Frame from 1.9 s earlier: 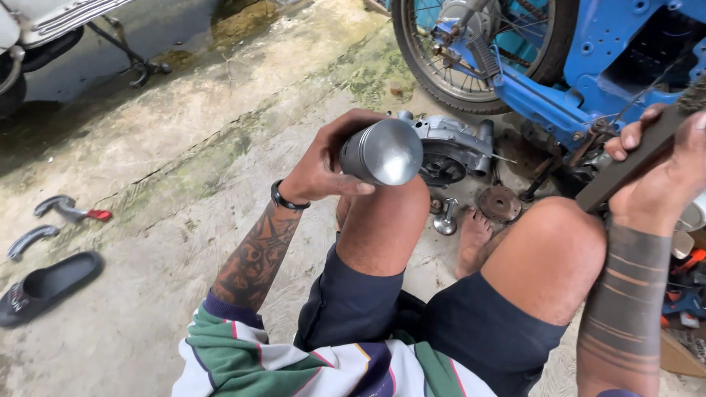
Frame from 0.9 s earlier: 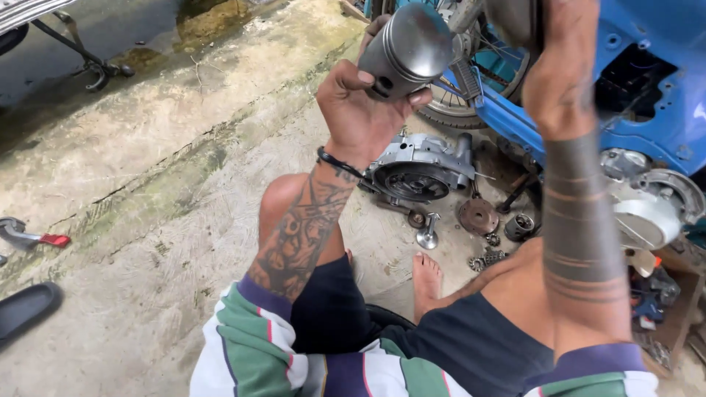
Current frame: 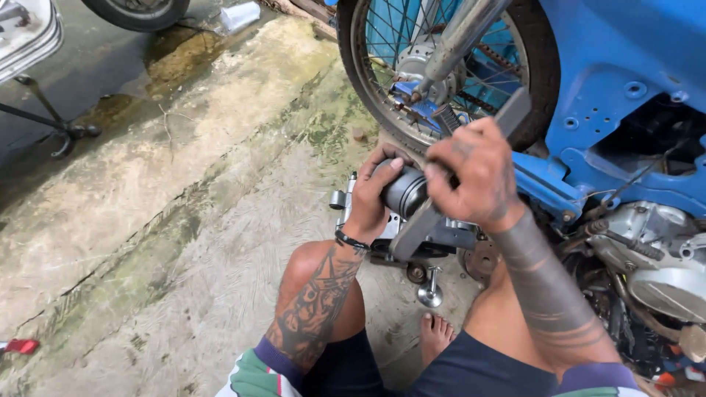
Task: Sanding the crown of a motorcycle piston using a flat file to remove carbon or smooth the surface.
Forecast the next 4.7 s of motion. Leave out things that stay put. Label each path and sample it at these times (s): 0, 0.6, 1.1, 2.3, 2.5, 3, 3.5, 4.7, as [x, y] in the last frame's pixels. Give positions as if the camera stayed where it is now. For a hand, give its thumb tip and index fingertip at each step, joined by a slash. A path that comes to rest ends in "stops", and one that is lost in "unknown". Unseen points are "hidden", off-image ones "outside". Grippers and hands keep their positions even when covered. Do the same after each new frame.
silver metal piston: [405, 191] [417, 191] [415, 191] [411, 189] [400, 187] [407, 186] [405, 183] [396, 178]
long flat metal file: [460, 174] [499, 143] [470, 175] [493, 138] [456, 171] [491, 137] [465, 166] [462, 157]
left hand: [396, 158]/[405, 159] [407, 161]/[419, 161] [410, 166]/[420, 166] [391, 164]/[403, 161] [386, 160]/[397, 159] [386, 158]/[400, 157] [384, 160]/[398, 158] [375, 155]/[393, 154]
right hand: [436, 155]/[439, 150] [475, 128]/[473, 124] [445, 159]/[442, 153] [470, 123]/[465, 121] [426, 156]/[424, 151] [468, 121]/[462, 116] [441, 151]/[438, 138] [455, 138]/[454, 131]

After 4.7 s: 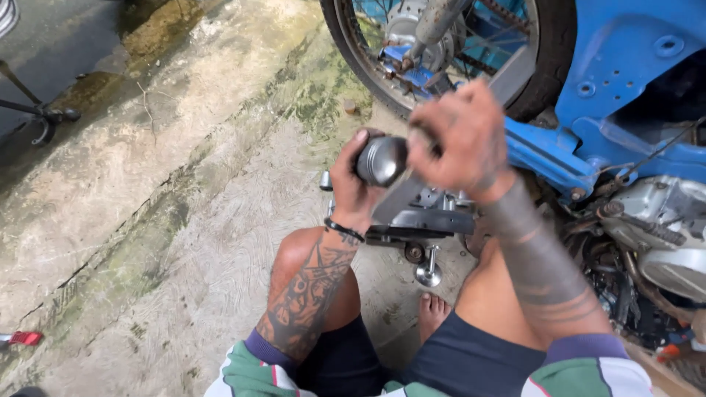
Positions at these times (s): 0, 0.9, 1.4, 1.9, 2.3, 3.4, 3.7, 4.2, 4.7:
silver metal piston: [382, 161] [381, 170] [387, 176] [394, 179] [393, 182] [400, 179] [399, 179] [396, 180] [388, 172]
long flat metal file: [453, 135] [472, 121] [461, 145] [495, 112] [484, 130] [501, 117] [498, 112] [466, 145] [454, 148]
left hand: [358, 136]/[377, 133] [358, 139]/[380, 138] [366, 146]/[388, 148] [371, 147]/[392, 150] [376, 149]/[393, 151] stops
right hand: [445, 113]/[444, 105] [438, 114]/[440, 108] [426, 139]/[430, 132] [467, 102]/[467, 97] [457, 119]/[450, 112] [469, 104]/[467, 100] [467, 99]/[468, 95] [443, 127]/[443, 122] [418, 137]/[425, 137]

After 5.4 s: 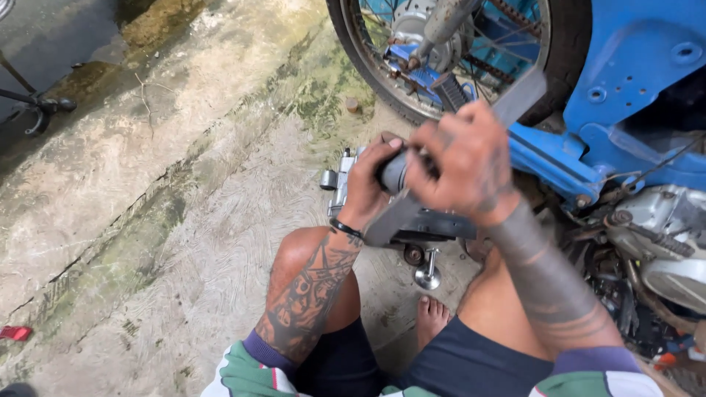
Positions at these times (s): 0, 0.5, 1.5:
long flat metal file: [456, 158] [509, 109] [486, 125]
right hand: [420, 144]/[421, 134] [471, 98]/[474, 94] [453, 115]/[455, 112]

